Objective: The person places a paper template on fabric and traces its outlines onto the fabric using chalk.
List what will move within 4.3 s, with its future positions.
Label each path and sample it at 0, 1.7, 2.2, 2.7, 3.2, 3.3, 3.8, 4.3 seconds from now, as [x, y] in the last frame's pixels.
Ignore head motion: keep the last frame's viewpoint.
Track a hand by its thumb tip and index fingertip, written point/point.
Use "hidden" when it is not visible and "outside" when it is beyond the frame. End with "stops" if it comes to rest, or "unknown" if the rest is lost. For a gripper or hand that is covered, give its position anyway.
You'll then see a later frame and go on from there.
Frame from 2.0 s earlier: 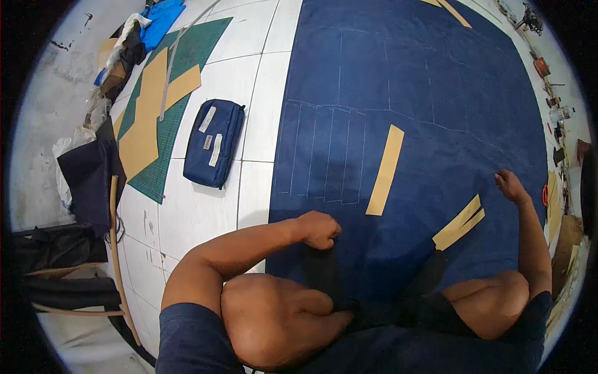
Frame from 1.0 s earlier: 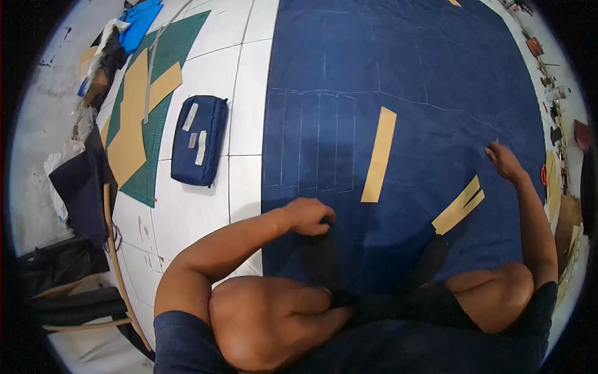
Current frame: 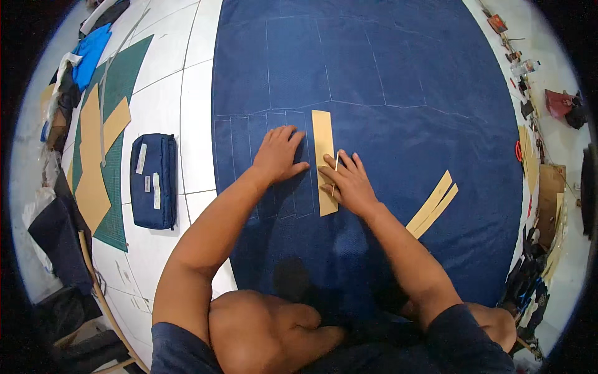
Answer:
thin yellow chalk pencil: [335, 173] [343, 202] [343, 200] [344, 201] [342, 201] [343, 201] [343, 202] [361, 187]
left hand: [306, 163]/[303, 127] [312, 161]/[308, 125] [312, 160]/[308, 123] [312, 162]/[308, 123] [312, 160]/[308, 120] [312, 160]/[308, 120] [313, 161]/[310, 120] [313, 165]/[315, 128]
right hand: [324, 183]/[322, 164] [329, 206]/[329, 195] [329, 205]/[329, 194] [329, 206]/[328, 195] [328, 205]/[329, 194] [328, 204]/[329, 194] [328, 206]/[329, 194] [344, 184]/[342, 172]

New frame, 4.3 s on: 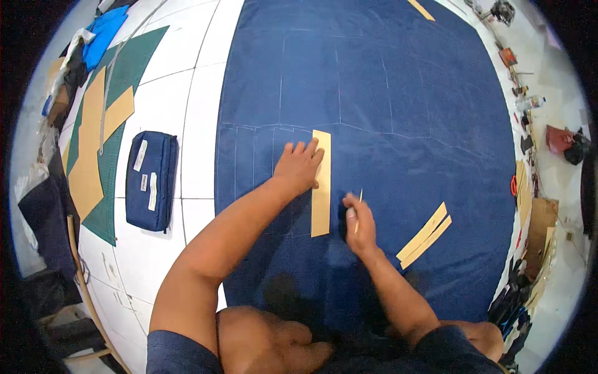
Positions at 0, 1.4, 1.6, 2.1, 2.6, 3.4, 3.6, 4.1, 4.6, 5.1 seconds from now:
thin yellow chalk pencil: [358, 211] [329, 127] [331, 127] [333, 131] [341, 135] [338, 178] [337, 189] [334, 215] [333, 215] [348, 202]
left hand: [313, 183]/[319, 147] [315, 182]/[318, 142] [315, 183]/[318, 139] [312, 183]/[319, 138] [313, 184]/[322, 140] [307, 180]/[319, 138] [310, 183]/[321, 137] [310, 181]/[314, 145] [312, 218]/[319, 184] [313, 221]/[321, 182]
right hand: [342, 207]/[341, 194] [320, 125]/[323, 125] [323, 125]/[324, 125] [328, 130]/[330, 127] [336, 133]/[338, 132] [331, 196]/[332, 191] [333, 214]/[333, 208] [325, 220]/[326, 212] [324, 220]/[324, 212] [341, 203]/[337, 194]

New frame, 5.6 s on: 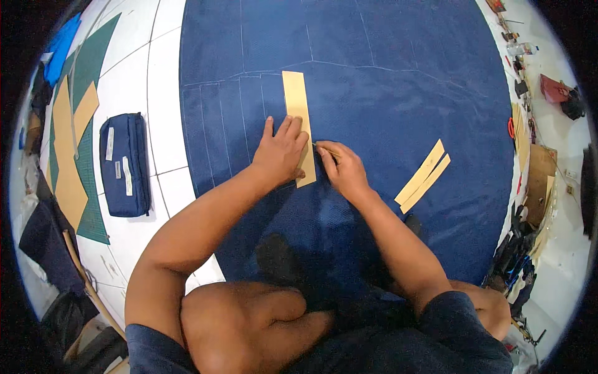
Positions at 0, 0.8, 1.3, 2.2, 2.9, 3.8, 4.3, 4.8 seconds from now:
wide tan paper template strip: [305, 127] [302, 127] [300, 128] [306, 126] [306, 126] [315, 128] [320, 129] [321, 128]
thin yellow chalk pencil: [329, 151] [330, 178] [326, 166] [316, 187] [327, 182] [330, 175] [339, 165] [336, 167]
right hand: [322, 148]/[319, 142] [322, 178]/[322, 173] [321, 168]/[320, 160] [307, 188]/[307, 181] [318, 184]/[318, 178] [326, 174]/[325, 168] [327, 170]/[332, 158] [326, 170]/[328, 161]

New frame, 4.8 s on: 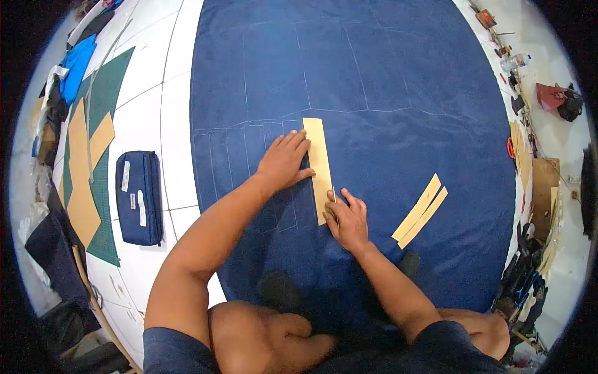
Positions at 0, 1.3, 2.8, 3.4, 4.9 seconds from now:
thin yellow chalk pencil: [335, 208] [338, 207] [338, 206] [339, 205] [318, 110]
left hand: [313, 169]/[307, 137] [312, 171]/[307, 135] [313, 177]/[308, 130] [312, 185]/[307, 129] [314, 188]/[311, 131]
right hand: [326, 210]/[328, 203] [328, 211]/[330, 200] [329, 209]/[329, 200] [330, 209]/[330, 196] [308, 112]/[310, 112]

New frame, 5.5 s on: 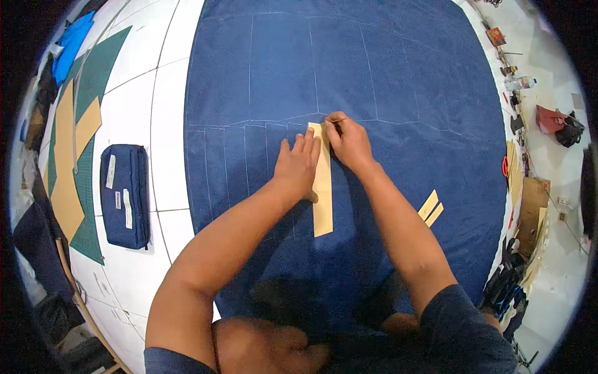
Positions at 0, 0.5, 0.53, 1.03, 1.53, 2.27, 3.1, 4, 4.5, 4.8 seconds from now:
thin yellow chalk pencil: [336, 121] [338, 122] [339, 121] hidden hidden hidden [324, 230] [343, 217] [341, 223] [340, 231]
left hand: [311, 196]/[315, 134] [310, 196]/[318, 134] [310, 196]/[318, 134] [309, 197]/[318, 134] [309, 195]/[318, 133] [305, 195]/[313, 130] [314, 206]/[321, 172] [311, 217]/[322, 187] stops
right hand: [325, 119]/[325, 116] [333, 121]/[334, 119] [332, 122]/[334, 119] [330, 138]/[331, 133] [332, 149]/[330, 140] [333, 223]/[332, 214] [322, 229]/[321, 223] [342, 218]/[339, 209] [337, 223]/[336, 216] [335, 229]/[335, 223]

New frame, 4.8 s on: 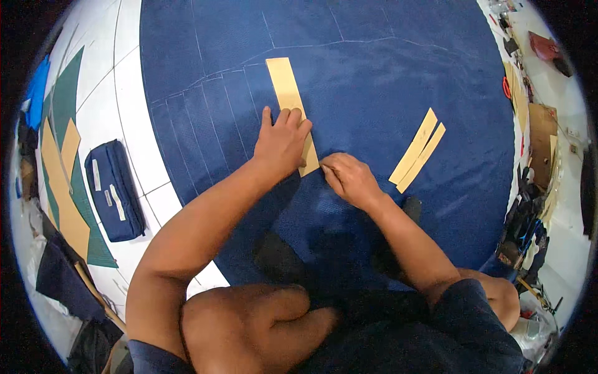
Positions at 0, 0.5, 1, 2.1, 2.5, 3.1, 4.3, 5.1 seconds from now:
thin yellow chalk pencil: [332, 168] [333, 164] [319, 178] [328, 173] [334, 166] [331, 166] [450, 134] [371, 111]
left hand: [300, 160]/[305, 122] [302, 160]/[306, 122] [302, 159]/[307, 121] [302, 160]/[306, 122] [302, 160]/[307, 120] [300, 159]/[305, 121] [291, 131]/[291, 114] [208, 138]/[202, 127]
right hand: [325, 167]/[324, 160] [327, 165]/[327, 160] [312, 179]/[311, 173] [319, 174]/[318, 168] [324, 168]/[324, 164] [327, 165]/[327, 159] [458, 107]/[425, 127] [363, 121]/[360, 108]

